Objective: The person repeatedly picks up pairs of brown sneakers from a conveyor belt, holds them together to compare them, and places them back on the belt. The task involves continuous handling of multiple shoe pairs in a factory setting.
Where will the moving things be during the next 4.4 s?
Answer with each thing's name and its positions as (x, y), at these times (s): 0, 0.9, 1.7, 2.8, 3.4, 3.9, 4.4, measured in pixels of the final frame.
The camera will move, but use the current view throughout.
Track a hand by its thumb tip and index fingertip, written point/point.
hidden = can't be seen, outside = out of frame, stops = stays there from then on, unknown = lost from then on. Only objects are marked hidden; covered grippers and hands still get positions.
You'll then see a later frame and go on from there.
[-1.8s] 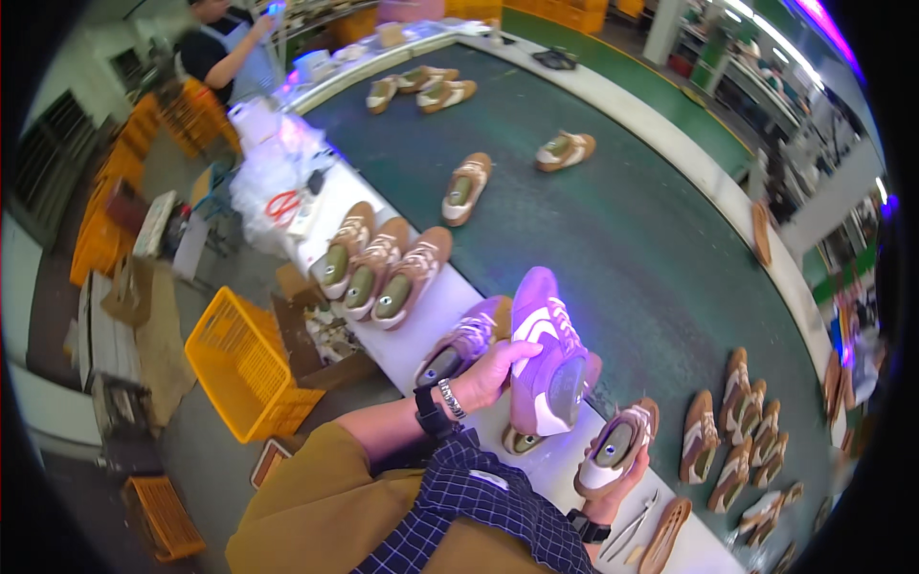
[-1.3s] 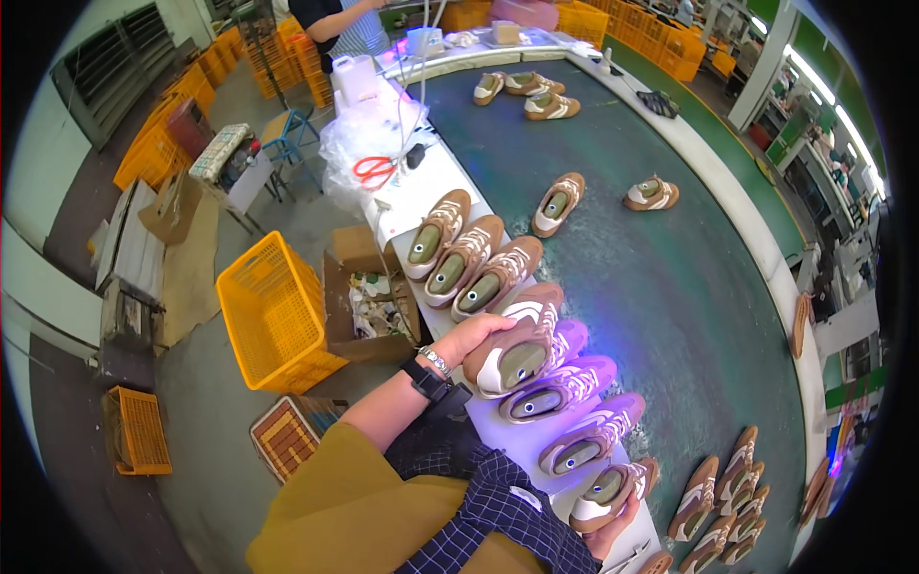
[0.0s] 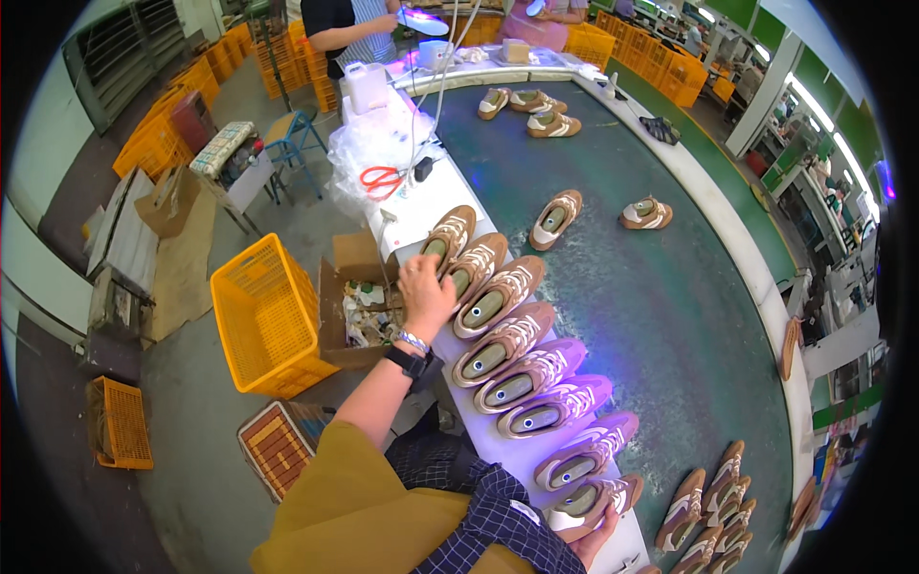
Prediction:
brown sneaker with white stripes: (592, 502) (634, 496) (659, 511) (704, 501) (693, 501) stops
brown sneaker with white stripes: (474, 268) (545, 317) (655, 470) (626, 404) stops
left hand: (446, 279)/(436, 258) (496, 350)/(535, 308) (631, 493)/(662, 440) (633, 392)/(640, 385) (628, 392)/(633, 387) stops
right hand: (616, 508)/(600, 488) (635, 517)/(621, 488) (640, 524)/(630, 491) (676, 513)/(679, 494) (663, 512)/(663, 492) stops

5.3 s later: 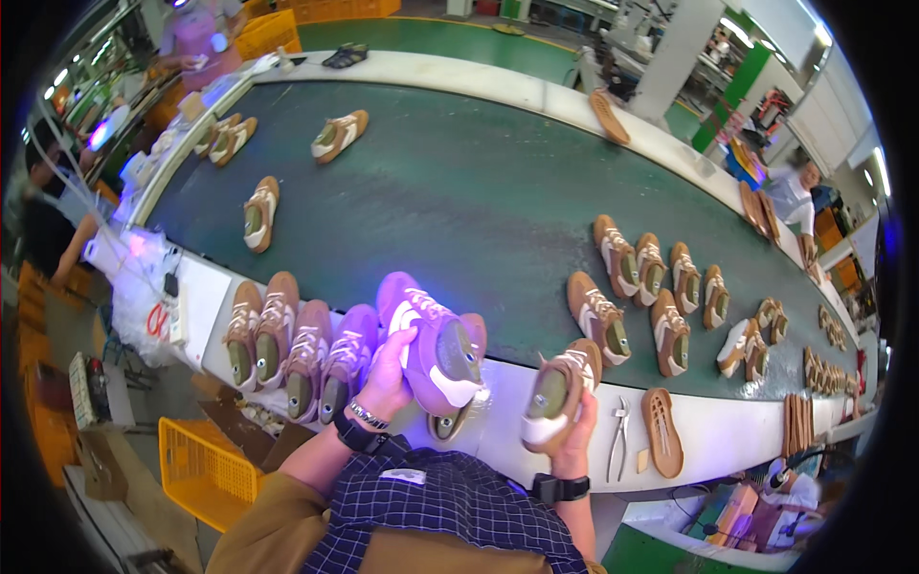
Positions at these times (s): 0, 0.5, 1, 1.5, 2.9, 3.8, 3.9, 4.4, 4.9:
brown sneaker with white stripes: (561, 395) (585, 421) (602, 420) (602, 420) (602, 420) (544, 419) (545, 419) (566, 395) (557, 381)
brown sneaker with white stripes: (428, 342) (410, 371) (414, 377) (417, 372) hidden hidden hidden hidden hidden
brown sneaker with white stripes: (597, 317) (597, 317) (597, 317) (600, 316) (482, 360) (463, 365) (463, 364) (493, 378) (502, 374)
left hand: (412, 329)/(426, 318) (389, 357)/(411, 353) (398, 370)/(416, 368) (400, 380)/(382, 348) (449, 356)/(486, 355) (431, 359)/(482, 373) (432, 356)/(477, 368) (452, 366)/(489, 362) (463, 356)/(501, 346)
right hand: (588, 390)/(565, 372) (600, 413)/(575, 402) (619, 435)/(615, 430) (594, 339)/(612, 320) (530, 433)/(546, 386) (537, 428)/(557, 410) (540, 426)/(554, 410) (589, 417)/(560, 377) (586, 394)/(552, 362)

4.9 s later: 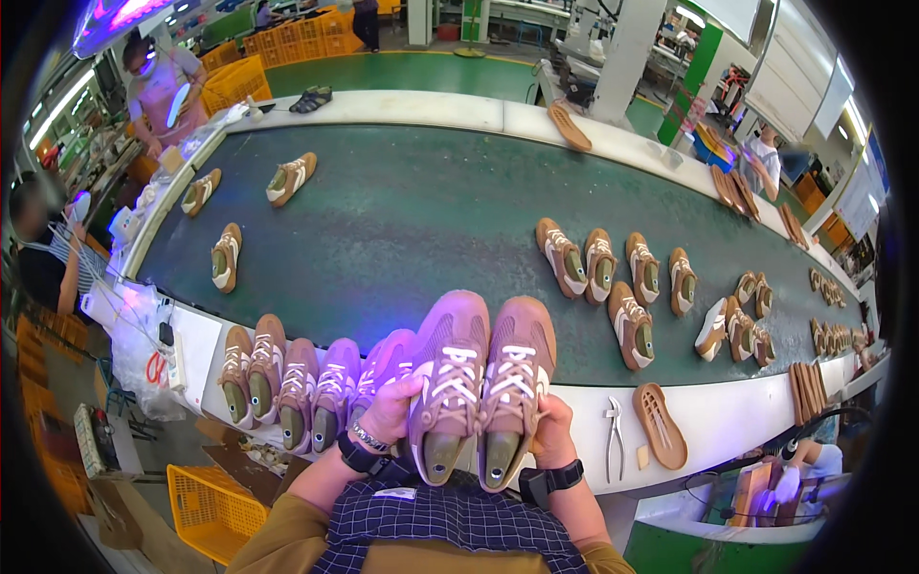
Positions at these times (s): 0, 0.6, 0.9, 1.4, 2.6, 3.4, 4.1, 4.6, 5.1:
brown sneaker with white stripes: (515, 387) (545, 367) (546, 366) (545, 368) (553, 372) (545, 363) (562, 370) (561, 373) (555, 367)
brown sneaker with white stripes: (448, 385) (412, 345) (412, 343) (413, 344) (408, 347) (412, 338) stops
left hand: (417, 372)/(457, 361) (394, 341)/(402, 324) (398, 341)/(406, 327) (399, 341)/(408, 329) (402, 348)/(402, 329) (399, 335)/(409, 322) (406, 344)/(404, 322) (409, 347)/(405, 324) (405, 340)/(417, 331)
right hand: (542, 396)/(509, 370) (562, 375)/(555, 355) (564, 376)/(555, 356) (562, 377)/(555, 357) (562, 383)/(557, 361) (562, 372)/(553, 352) (571, 381)/(565, 355) (571, 385)/(564, 359) (569, 375)/(557, 356)

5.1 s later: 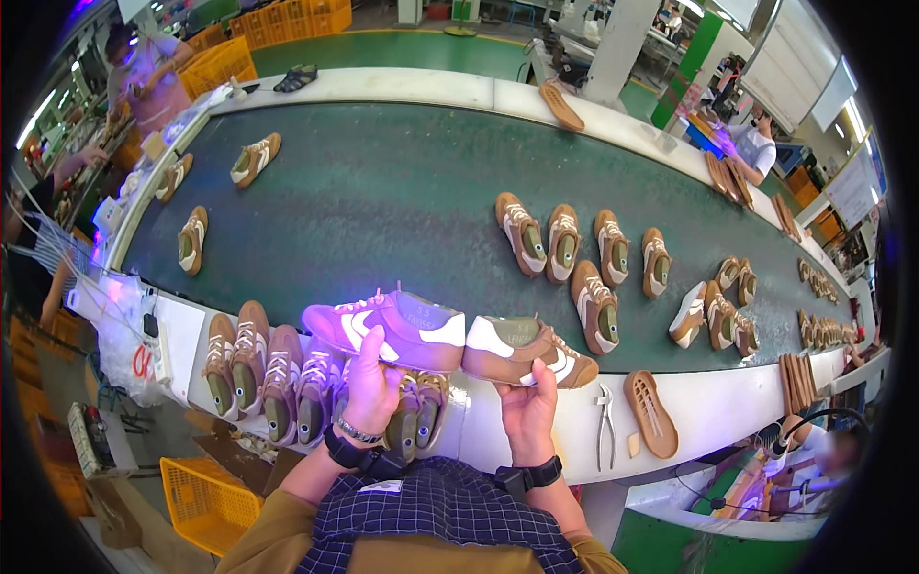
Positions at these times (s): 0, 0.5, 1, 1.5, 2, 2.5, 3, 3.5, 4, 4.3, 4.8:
brown sneaker with white stripes: (527, 353) (540, 356) (529, 366) (523, 383) (481, 209) (443, 162) stops
brown sneaker with white stripes: (404, 416) (404, 416) (404, 416) (404, 416) (404, 416) (404, 416) (407, 381) (422, 400) stops
brown sneaker with white stripes: (385, 330) (385, 332) (402, 324) (363, 257) (353, 252) stops
brown sneaker with white stripes: (521, 234) (521, 234) (521, 234) (521, 234) (521, 234) (510, 226) (515, 293) (540, 341) (499, 378) (499, 385) (506, 382)
left hand: (376, 326)/(388, 316) (382, 333)/(378, 310) (373, 308)/(393, 294) (372, 283)/(358, 258) (380, 285)/(371, 279) (379, 389)/(364, 360) (404, 402)/(384, 365) (409, 400)/(409, 372) (384, 378)/(431, 385) (377, 376)/(421, 388) (378, 373)/(424, 381)
right hand: (541, 362)/(530, 341) (547, 368)/(540, 343) (555, 370)/(537, 344) (546, 376)/(511, 370) (514, 208)/(488, 201) (506, 247)/(526, 237) (533, 316)/(516, 306) (555, 386)/(528, 341) (531, 443)/(507, 367) (534, 444)/(506, 368) (540, 438)/(522, 361)

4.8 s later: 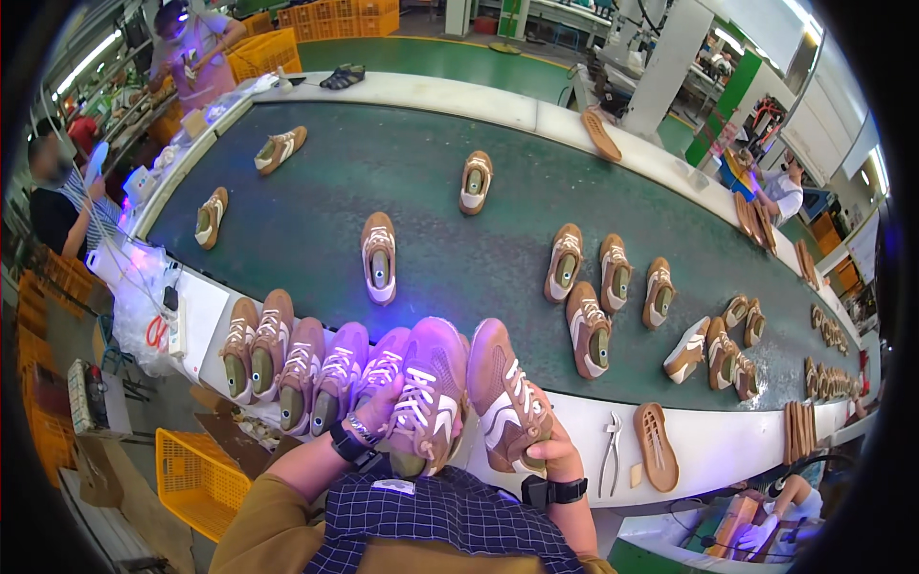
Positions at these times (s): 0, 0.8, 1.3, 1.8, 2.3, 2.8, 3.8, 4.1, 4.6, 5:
brown sneaker with white stripes: (427, 396) (443, 379) (442, 390) (450, 399) (444, 399) (447, 357) (417, 344) (415, 345) (413, 351) (420, 271)
brown sneaker with white stripes: (505, 397) (504, 378) (521, 398) (539, 411) (536, 412) (546, 381) (550, 371) (554, 375) (557, 377) (536, 399)
left hand: (388, 373)/(429, 387) (416, 347)/(457, 354) (419, 359)/(455, 373) (444, 364)/(477, 378) (430, 374)/(466, 385) (415, 336)/(461, 323) (403, 339)/(414, 329) (402, 341)/(412, 329) (404, 348)/(411, 331) (400, 262)/(405, 264)
right hand: (530, 453)/(524, 380) (518, 426)/(521, 365) (552, 387)/(512, 384) (552, 399)/(501, 414) (549, 396)/(499, 407) (571, 390)/(548, 358) (579, 375)/(567, 360) (579, 375)/(570, 360) (578, 375)/(569, 358) (564, 389)/(535, 376)

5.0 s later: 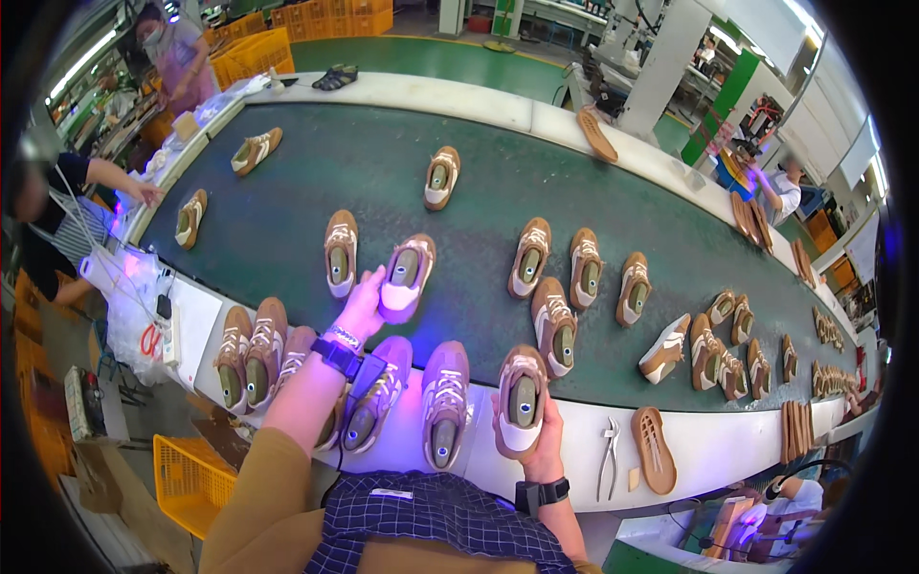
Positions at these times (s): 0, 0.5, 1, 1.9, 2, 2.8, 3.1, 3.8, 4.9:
brown sneaker with white stripes: (520, 402) (511, 277) (472, 201) stops
brown sneaker with white stripes: (528, 257) (528, 257) (526, 254) (522, 410) (522, 415) (542, 414) (522, 410) (467, 377) (503, 382)
brown sneaker with white stripes: (444, 403) (444, 403) (441, 404) (456, 406) (455, 409) (467, 397) (432, 400) (378, 381) (446, 385)
left hand: (386, 271)/(391, 272) (416, 305)/(411, 298) (454, 446)/(429, 403) (411, 432)/(439, 389) (412, 434)/(440, 389) (439, 436)/(459, 375) (390, 441)/(421, 373) (374, 438)/(354, 360) (405, 392)/(427, 354)
right hand: (547, 392)/(518, 380) (550, 270)/(521, 260) (507, 267)/(533, 265) (543, 464)/(522, 413) (541, 468)/(524, 414) (553, 471)/(554, 406) (547, 473)/(539, 394) (496, 448)/(501, 363) (547, 392)/(513, 363)

